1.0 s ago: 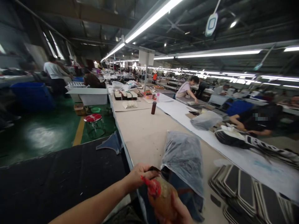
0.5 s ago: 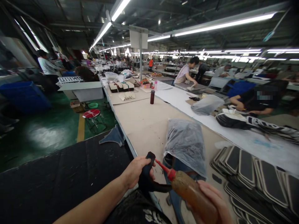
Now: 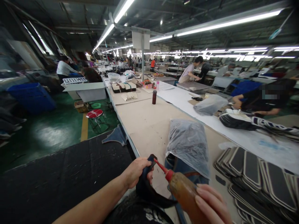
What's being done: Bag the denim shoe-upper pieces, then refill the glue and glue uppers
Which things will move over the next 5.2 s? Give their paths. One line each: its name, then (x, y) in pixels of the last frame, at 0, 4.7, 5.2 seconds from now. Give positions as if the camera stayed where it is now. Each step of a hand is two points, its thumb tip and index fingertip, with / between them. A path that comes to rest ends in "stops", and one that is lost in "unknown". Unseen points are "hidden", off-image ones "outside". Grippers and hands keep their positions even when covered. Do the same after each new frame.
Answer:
denim shoe-upper piece: (147, 185) (109, 132) (111, 133)
left hand: (152, 163)/(152, 169) (118, 139)/(118, 138) (119, 142)/(118, 142)

